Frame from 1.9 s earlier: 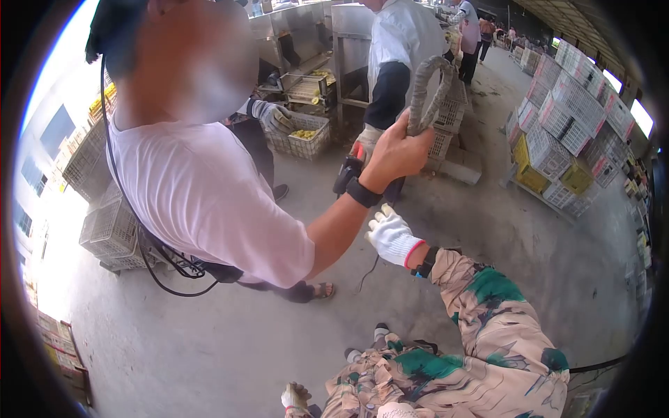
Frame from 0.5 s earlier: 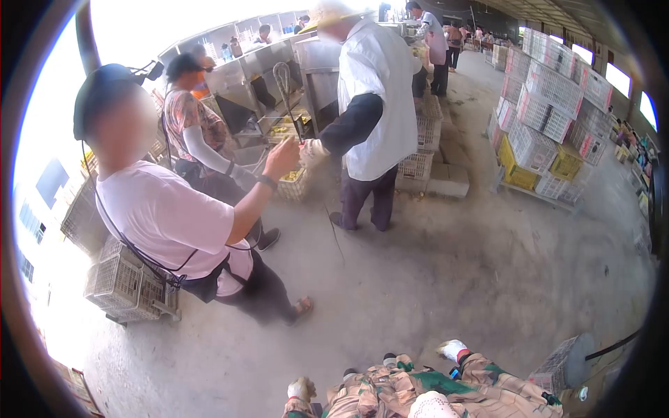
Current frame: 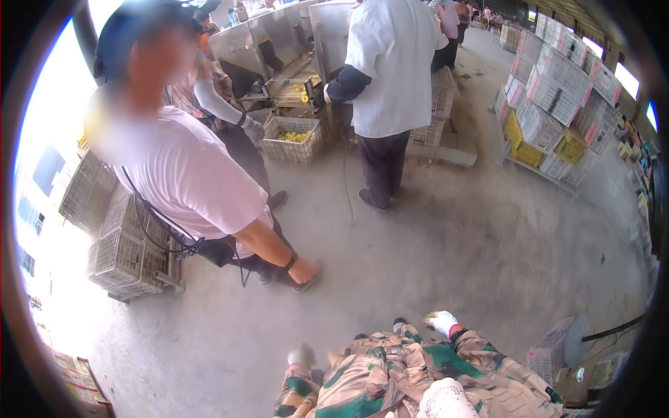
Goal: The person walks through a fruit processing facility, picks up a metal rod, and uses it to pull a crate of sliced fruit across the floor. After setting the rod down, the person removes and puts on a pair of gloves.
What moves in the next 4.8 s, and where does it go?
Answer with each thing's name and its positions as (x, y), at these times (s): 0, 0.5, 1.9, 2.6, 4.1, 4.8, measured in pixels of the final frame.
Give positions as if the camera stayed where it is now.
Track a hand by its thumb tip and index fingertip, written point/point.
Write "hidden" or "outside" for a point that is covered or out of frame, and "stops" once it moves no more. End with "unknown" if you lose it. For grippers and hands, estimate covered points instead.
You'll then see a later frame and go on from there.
left hand: (305, 342)/(308, 348) (305, 339)/(307, 342) (325, 325)/(326, 328) (314, 327)/(315, 330) (315, 329)/(318, 333) (315, 334)/(315, 334)
right hand: (426, 322)/(425, 323) (424, 343)/(424, 344) (431, 347)/(431, 347) (422, 345)/(420, 346) (422, 346)/(422, 346) (416, 351)/(416, 350)

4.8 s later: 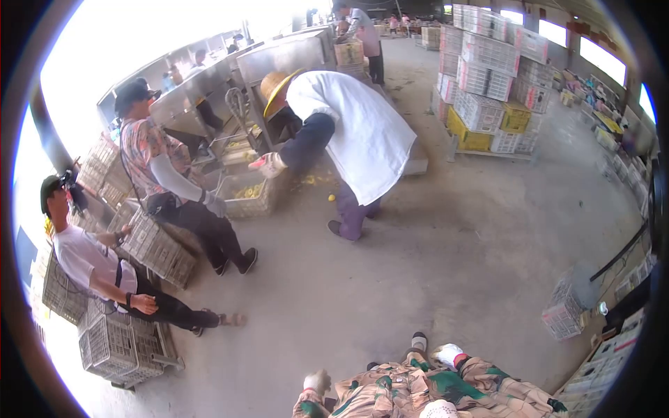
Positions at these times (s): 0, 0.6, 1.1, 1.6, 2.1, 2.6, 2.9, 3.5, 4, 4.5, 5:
left hand: (328, 375)/(328, 376) (327, 368)/(331, 375) (326, 360)/(328, 363) (362, 316)/(363, 315) (335, 311)/(345, 316) (363, 319)/(366, 320) (339, 312)/(342, 312) (348, 311)/(349, 310) (328, 310)/(327, 313) (301, 309)/(299, 312) (341, 324)/(343, 317)
right hand: (432, 357)/(431, 356) (436, 352)/(439, 348) (431, 332)/(434, 334) (381, 306)/(359, 312) (380, 310)/(355, 314) (383, 296)/(361, 296) (383, 295)/(361, 296) (365, 310)/(346, 315) (357, 319)/(334, 319) (367, 322)/(345, 329) (351, 319)/(338, 328)

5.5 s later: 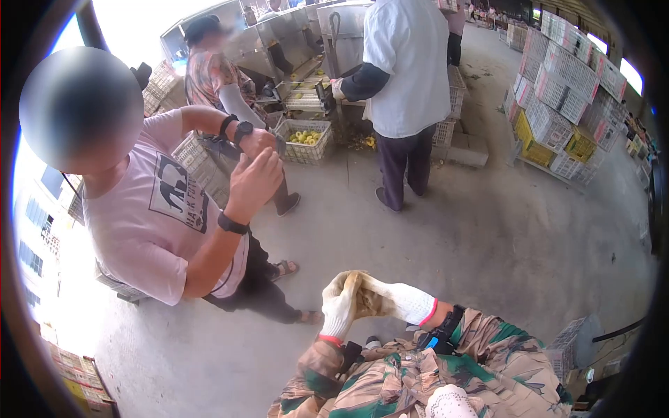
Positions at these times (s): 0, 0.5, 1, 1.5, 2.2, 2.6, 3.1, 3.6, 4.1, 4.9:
left hand: (354, 274)/(362, 274) (362, 262)/(340, 248) (402, 258)/(381, 250) (382, 262)/(383, 263) (360, 264)/(360, 267) (343, 268)/(349, 272) (333, 277)/(339, 280) (338, 286)/(343, 290) (337, 292)/(341, 296) (341, 288)/(346, 293)
right hand: (372, 293)/(362, 281) (401, 235)/(378, 239) (392, 284)/(378, 278) (400, 281)/(384, 280) (381, 290)/(360, 289) (365, 298)/(347, 292) (359, 305)/(342, 301) (352, 319)/(340, 309) (353, 307)/(341, 305) (352, 318)/(344, 309)

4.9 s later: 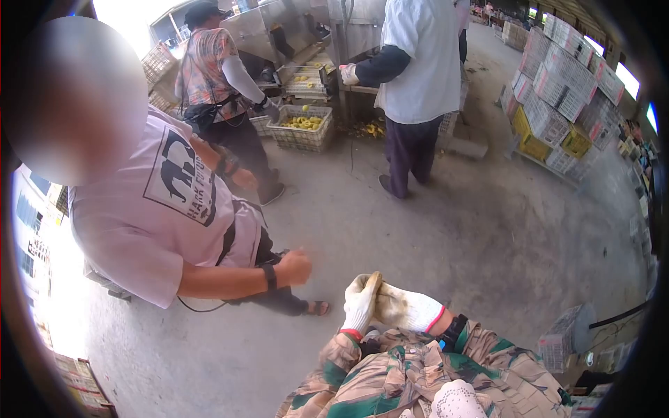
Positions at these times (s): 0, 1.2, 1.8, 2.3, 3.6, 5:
right hand: (386, 305)/(377, 297) (393, 292)/(383, 285) (389, 299)/(375, 292) (396, 293)/(378, 285) (401, 287)/(386, 284) (409, 269)/(389, 283)

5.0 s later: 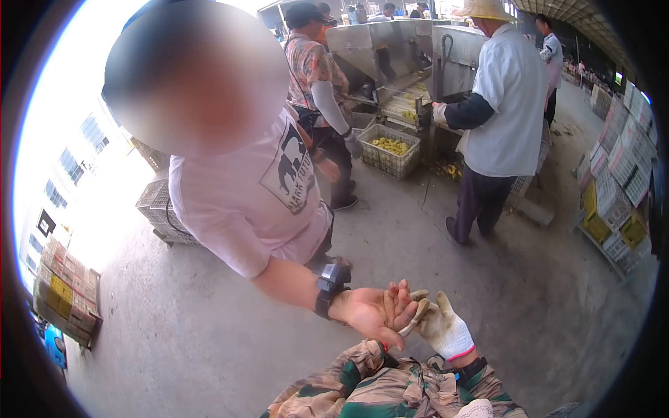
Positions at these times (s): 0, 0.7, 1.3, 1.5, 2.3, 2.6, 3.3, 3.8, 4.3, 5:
left hand: (418, 302)/(425, 302) (414, 295)/(415, 297) (450, 324)/(447, 336) (450, 324)/(449, 334) (452, 317)/(450, 323) (458, 324)/(456, 329) (452, 316)/(450, 322) (452, 319)/(448, 326) (431, 299)/(430, 308) (421, 289)/(423, 292)
right hand: (445, 296)/(424, 303) (445, 292)/(420, 299) (479, 278)/(459, 274) (481, 276)/(460, 272) (480, 262)/(460, 258) (478, 250)/(457, 249) (459, 249)/(437, 254) (467, 270)/(448, 271) (460, 273)/(444, 271) (457, 268)/(437, 268)

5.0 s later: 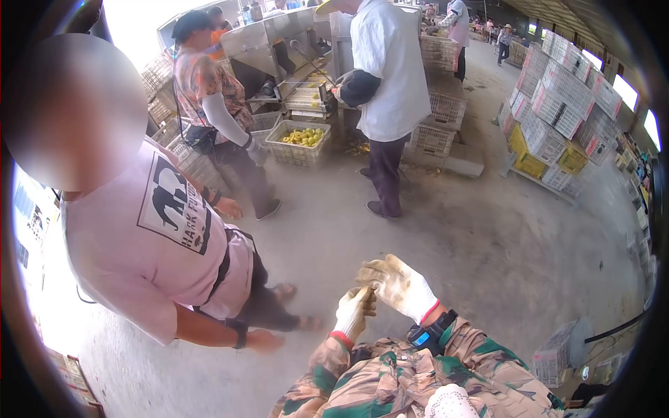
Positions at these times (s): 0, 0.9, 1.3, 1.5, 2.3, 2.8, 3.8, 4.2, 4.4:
left hand: (366, 287)/(370, 289) (360, 291)/(363, 298) (369, 294)/(372, 300) (381, 299)/(385, 306) (387, 301)/(389, 308) (407, 310)/(406, 317) (399, 311)/(401, 311) (403, 311)/(400, 317) (405, 312)/(402, 319)
right hand: (396, 259)/(374, 265) (386, 262)/(365, 268) (397, 259)/(373, 262) (401, 257)/(377, 258) (410, 255)/(387, 252) (413, 251)/(386, 263) (389, 283)/(388, 273) (385, 287)/(372, 293) (382, 286)/(368, 292)

